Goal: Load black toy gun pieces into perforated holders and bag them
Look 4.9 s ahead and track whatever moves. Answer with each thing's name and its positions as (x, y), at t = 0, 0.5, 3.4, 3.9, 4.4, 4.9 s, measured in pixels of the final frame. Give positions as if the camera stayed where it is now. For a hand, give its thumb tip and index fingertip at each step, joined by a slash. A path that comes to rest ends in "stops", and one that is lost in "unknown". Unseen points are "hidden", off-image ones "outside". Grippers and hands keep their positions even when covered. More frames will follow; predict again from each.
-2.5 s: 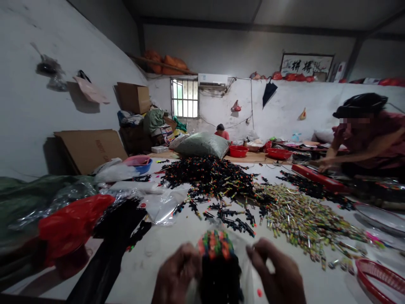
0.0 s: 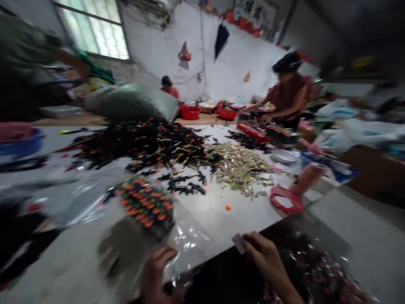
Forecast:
right hand: (242, 232)/(240, 236) (147, 256)/(149, 260) (205, 193)/(203, 190) unknown

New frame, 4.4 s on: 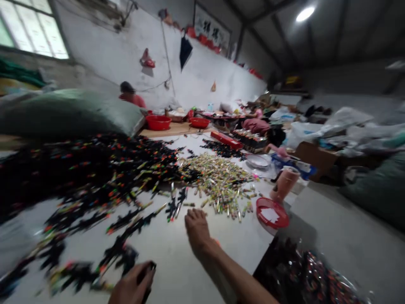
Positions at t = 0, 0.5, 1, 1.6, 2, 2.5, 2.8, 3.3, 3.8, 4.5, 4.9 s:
black toy gun: hidden (119, 265) (119, 265) (119, 265) (119, 265) (132, 259) outside (136, 291) outside outside outside
clear candy tube: hidden hidden (165, 282) outside outside outside outside outside hidden hidden hidden
clear candy tube: hidden hidden (173, 272) (177, 300) outside (178, 262) (159, 279) (169, 281) (154, 300) outside hidden
right hand: (186, 223)/(183, 218) (195, 223)/(192, 223) (166, 289)/(164, 272) outside outside (178, 266)/(176, 266) (157, 281)/(158, 274) (165, 284)/(167, 276) (157, 299)/(150, 303) (148, 302)/outside (179, 212)/(179, 206)

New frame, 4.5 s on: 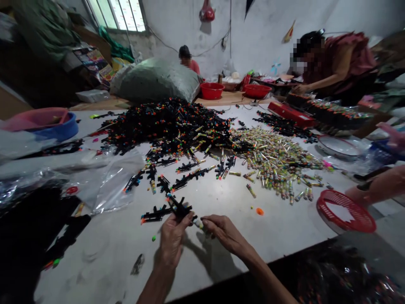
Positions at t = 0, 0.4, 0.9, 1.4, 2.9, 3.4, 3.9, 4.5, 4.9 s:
black perforated holder: hidden hidden hidden hidden hidden hidden (17, 187) (152, 270) (179, 236)
black toy gun: (181, 209) (154, 215) hidden hidden hidden hidden hidden hidden hidden
black toy gun: hidden hidden hidden hidden hidden (163, 221) (163, 221) (154, 207) (189, 193)
left hand: (189, 214)/(184, 208) (200, 172)/(198, 162) (186, 194)/(193, 186) (180, 184)/(185, 179) (172, 202)/(163, 188) (41, 199)/(29, 196) (5, 204)/outside (119, 275)/(136, 264) (153, 227)/(164, 217)
right hand: (207, 219)/(203, 225) (228, 174)/(227, 169) (191, 204)/(189, 186) (234, 194)/(232, 193) unknown

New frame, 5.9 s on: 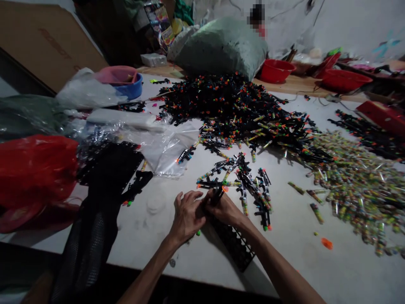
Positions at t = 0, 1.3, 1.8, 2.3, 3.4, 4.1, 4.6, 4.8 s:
black perforated holder: (229, 236) (230, 240) (235, 238) (250, 247) (254, 250) (257, 256) (263, 256) (260, 258)
black toy gun: (217, 195) (205, 203) (205, 201) hidden hidden hidden hidden hidden
black toy gun: hidden (231, 198) (217, 206) hidden hidden hidden hidden hidden
black toy gun: hidden hidden hidden hidden (247, 190) (230, 192) (235, 206) hidden
black toy gun: hidden hidden hidden hidden hidden (288, 188) (290, 188) (280, 190)
left hand: (202, 215)/(207, 204) (205, 211)/(207, 210) (204, 210)/(206, 209) (221, 191)/(226, 211) (223, 194)/(227, 211) (220, 192)/(226, 211) (228, 199)/(232, 186) (237, 200)/(243, 195)
right hand: (209, 209)/(205, 206) (215, 214)/(215, 211) (223, 217)/(221, 208) (249, 221)/(241, 206) (240, 213)/(240, 209) (218, 207)/(218, 203) (266, 195)/(260, 192) (273, 202)/(273, 200)

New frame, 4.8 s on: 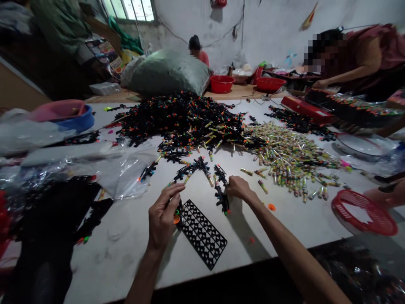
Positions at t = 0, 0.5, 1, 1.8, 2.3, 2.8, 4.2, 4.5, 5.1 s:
black toy gun: (221, 176) (204, 189) hidden hidden hidden hidden hidden hidden hidden
black toy gun: (222, 200) (222, 200) (222, 200) (201, 182) hidden hidden hidden hidden hidden
black toy gun: hidden hidden hidden hidden hidden (216, 174) (210, 171) (207, 188) (194, 194)
left hand: (179, 194)/(185, 188) (178, 196)/(185, 190) (181, 195)/(187, 189) (179, 196)/(187, 192) (181, 197)/(186, 182) stops
right hand: (230, 188)/(230, 187) (191, 207)/(194, 203) (197, 202)/(192, 199) (190, 200)/(190, 198) (187, 201)/(185, 200) (224, 192)/(225, 192) (210, 187)/(208, 184) (214, 174)/(211, 175) unknown

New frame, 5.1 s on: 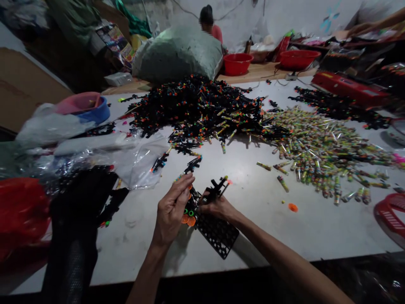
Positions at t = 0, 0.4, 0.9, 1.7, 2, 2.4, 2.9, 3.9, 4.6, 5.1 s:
black perforated holder: (215, 228) (215, 231) (214, 222) (214, 222) (216, 228) (214, 226) (213, 224) stops
black toy gun: (205, 189) (191, 196) hidden hidden hidden hidden hidden hidden hidden hidden
black toy gun: (193, 165) (193, 165) (204, 164) (212, 170) (207, 181) hidden hidden hidden hidden hidden
bunch of black toy guns: hidden hidden hidden hidden hidden hidden (178, 130) (220, 142) (230, 155) (230, 155)
left hand: (188, 191)/(194, 179) (191, 193)/(194, 181) (195, 195)/(201, 189) (192, 196)/(198, 182) (191, 198)/(197, 181) (185, 195)/(190, 175) (157, 165)/(161, 157) (192, 164)/(197, 162) (194, 194)/(202, 178) (195, 194)/(202, 179)

